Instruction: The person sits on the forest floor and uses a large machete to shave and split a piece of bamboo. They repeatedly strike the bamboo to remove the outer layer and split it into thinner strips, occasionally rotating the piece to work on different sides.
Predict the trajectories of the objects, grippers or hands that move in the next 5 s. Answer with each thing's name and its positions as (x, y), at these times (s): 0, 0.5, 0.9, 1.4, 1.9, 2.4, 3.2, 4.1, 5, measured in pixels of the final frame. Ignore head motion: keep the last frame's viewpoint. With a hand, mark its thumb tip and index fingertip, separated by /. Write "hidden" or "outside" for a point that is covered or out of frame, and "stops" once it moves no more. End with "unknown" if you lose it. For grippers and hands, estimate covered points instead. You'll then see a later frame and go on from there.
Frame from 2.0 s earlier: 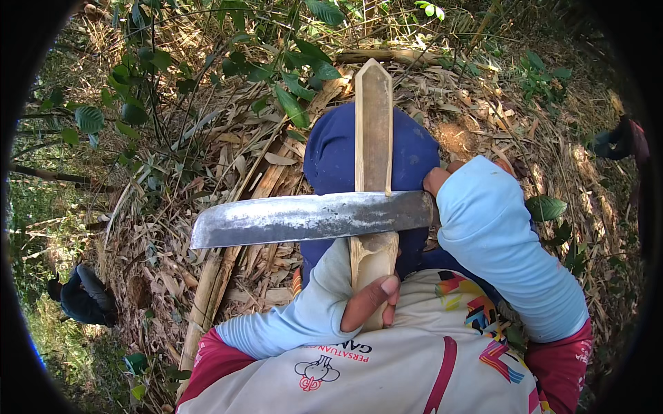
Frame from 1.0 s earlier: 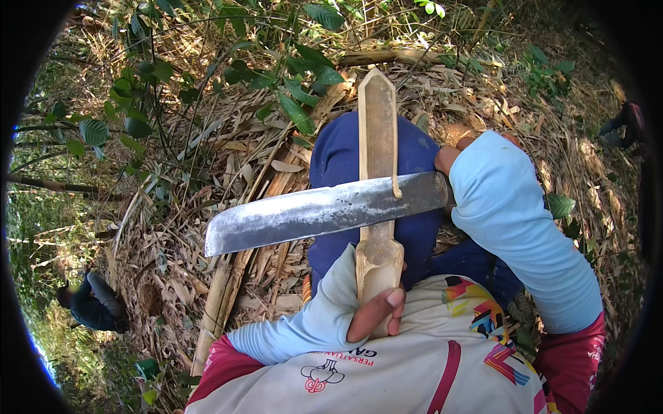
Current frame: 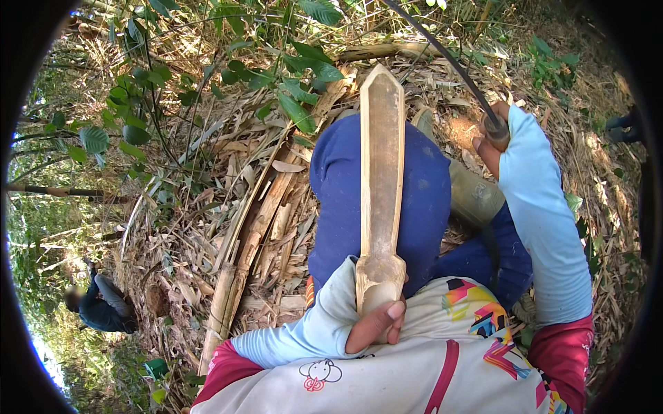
large steel machete: (461, 72) (358, 246) (360, 255) (360, 222) (354, 255) (356, 244) (357, 244) (354, 235) (352, 242)
right hand: (483, 145)/(489, 123) (459, 248)/(461, 222) (450, 239)/(451, 222) (449, 195)/(458, 195) (449, 240)/(451, 227) (449, 220)/(450, 212) (453, 222)/(454, 210) (443, 208)/(455, 211) (447, 220)/(449, 215)

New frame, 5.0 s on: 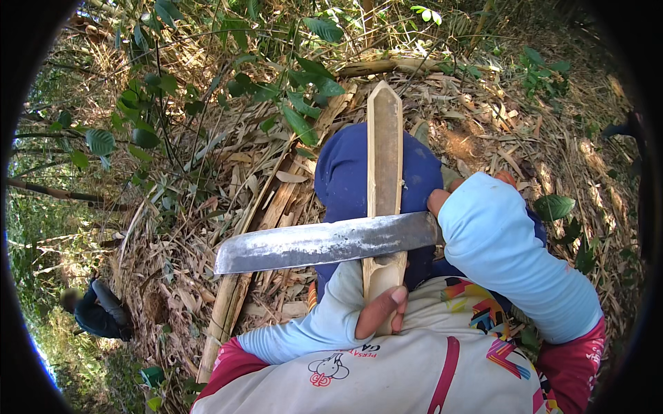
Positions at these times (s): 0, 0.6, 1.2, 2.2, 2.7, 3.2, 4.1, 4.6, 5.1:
large steel machete: (357, 239) (358, 228) (352, 203) (360, 225) (363, 204) (470, 49) (439, 128) (362, 235) (366, 192)
pointed carved bamboo piece: (384, 205) (383, 202) (382, 223) (386, 204) (384, 225) (386, 207) (384, 210) (381, 207) (382, 216)
right hand: (443, 216)/(444, 213) (443, 206)/(447, 201) (452, 208)/(448, 188) (463, 218)/(455, 195) (441, 176)/(448, 173) (497, 121)/(502, 104) (490, 206)/(499, 187) (449, 233)/(447, 215) (457, 193)/(454, 171)

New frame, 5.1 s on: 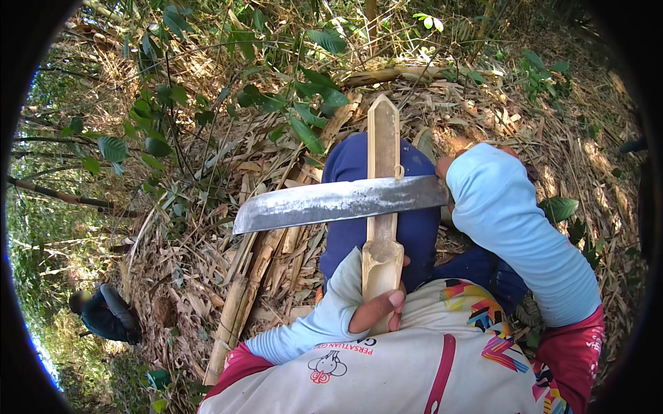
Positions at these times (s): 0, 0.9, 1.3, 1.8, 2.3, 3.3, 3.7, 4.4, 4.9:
large steel machete: (368, 198) (373, 224) (374, 132) (459, 88) (478, 181) (371, 234) (369, 227) (419, 67) (372, 164)
pointed carved bamboo piece: (382, 219) (386, 200) (384, 210) (378, 211) (384, 216) (386, 214) (382, 208) (386, 216) (385, 219)
left hand: (402, 295)/(399, 257) (403, 294)/(399, 258) (400, 295)/(399, 259) (397, 293)/(397, 254) (399, 291)/(402, 249) (411, 305)/(397, 260) (411, 309)/(397, 261) (404, 316)/(396, 264) (401, 325)/(396, 251)
right hand: (454, 197)/(451, 176) (454, 198)/(453, 192) (466, 143)/(459, 127) (487, 136)/(491, 126) (466, 217)/(474, 214) (453, 243)/(449, 219) (452, 226)/(446, 205) (471, 123)/(471, 109) (446, 221)/(450, 200)

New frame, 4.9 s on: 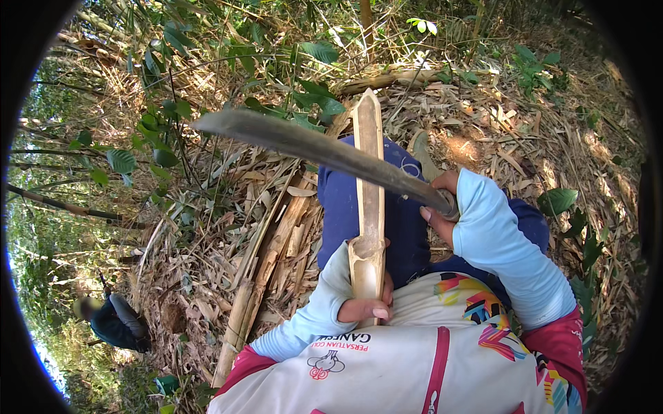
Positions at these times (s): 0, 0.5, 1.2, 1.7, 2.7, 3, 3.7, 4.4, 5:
large steel machete: (357, 164) (345, 252) (341, 255) (337, 191) (461, 178) (467, 197) (467, 196) (467, 196) (457, 133)
pointed carved bamboo piece: (371, 212) (365, 218) (362, 217) (365, 219) (333, 216) (330, 218) (330, 217) (335, 218) (376, 215)
left hand: (390, 312)/(384, 243) (385, 308)/(381, 255) (380, 313)/(382, 254) (379, 315)/(362, 220) (323, 296)/(365, 230) (318, 294)/(363, 236) (317, 292)/(362, 237) (322, 293)/(366, 236) (369, 293)/(379, 227)
right hand: (431, 212)/(433, 193) (420, 250)/(417, 229) (421, 244)/(417, 222) (428, 194)/(421, 167) (456, 210)/(459, 210) (460, 219)/(467, 222) (460, 218)/(467, 222) (460, 219)/(465, 220) (476, 206)/(481, 187)

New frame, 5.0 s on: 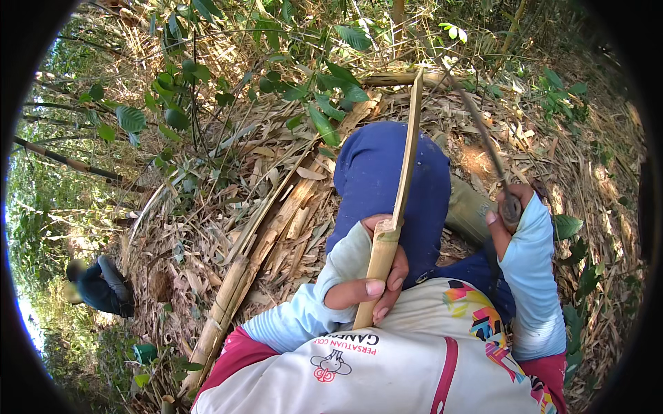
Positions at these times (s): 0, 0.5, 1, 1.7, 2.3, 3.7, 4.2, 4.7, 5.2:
large steel machete: (485, 140) (356, 237) (363, 238) (367, 240) (384, 182) (386, 232) (387, 237) (397, 204) (419, 135)
pointed carved bamboo piece: (399, 207) (402, 206) (404, 205) (406, 207) (407, 212) (420, 205) stops
left hand: (382, 288)/(399, 220) (390, 296)/(400, 228) (391, 297)/(401, 232) (393, 299)/(403, 236) (393, 301)/(396, 219) (410, 304)/(409, 244) (410, 301)/(408, 242) (407, 302)/(402, 230) (406, 304)/(404, 232)
right hand: (493, 215)/(501, 197) (450, 247)/(451, 229) (454, 229)/(455, 216) (458, 235)/(459, 221) (479, 205)/(478, 177) (470, 248)/(473, 226) (469, 232)/(470, 220) (486, 213)/(483, 190) (502, 173)/(500, 149)

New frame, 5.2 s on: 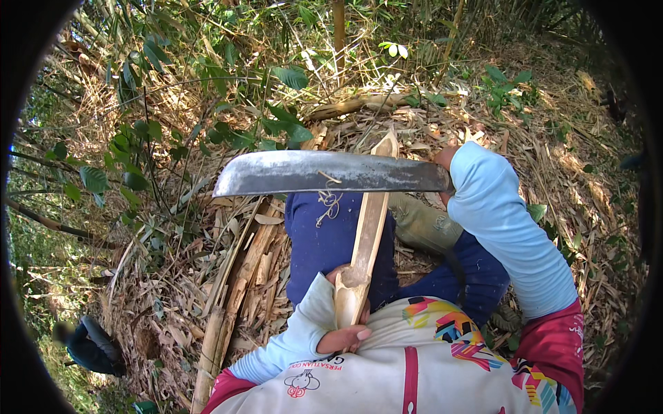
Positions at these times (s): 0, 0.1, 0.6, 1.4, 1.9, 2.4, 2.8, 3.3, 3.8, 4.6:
large steel machete: (357, 173) (362, 164) (396, 115) (339, 273) (342, 245) (368, 145) (436, 112) (463, 127) (374, 191) (326, 288)
pointed carved bamboo piece: (367, 238) (366, 238) (370, 238) (367, 242) (366, 245) (367, 244) (374, 241) (363, 244) (357, 248) (374, 239)
left hand: (368, 333)/(356, 268) (368, 332)/(355, 267) (370, 335)/(356, 270) (368, 318)/(371, 281) (371, 322)/(356, 265) (370, 324)/(356, 265) (373, 326)/(362, 267) (330, 302)/(362, 258) (335, 301)/(359, 257) (375, 317)/(366, 260)
right hand: (445, 192)/(440, 169) (446, 187)/(441, 166) (449, 181)/(450, 166) (416, 271)/(418, 258) (426, 244)/(425, 228) (445, 186)/(446, 165) (445, 184)/(454, 175) (457, 212)/(467, 201) (445, 239)/(448, 215) (411, 272)/(413, 257)

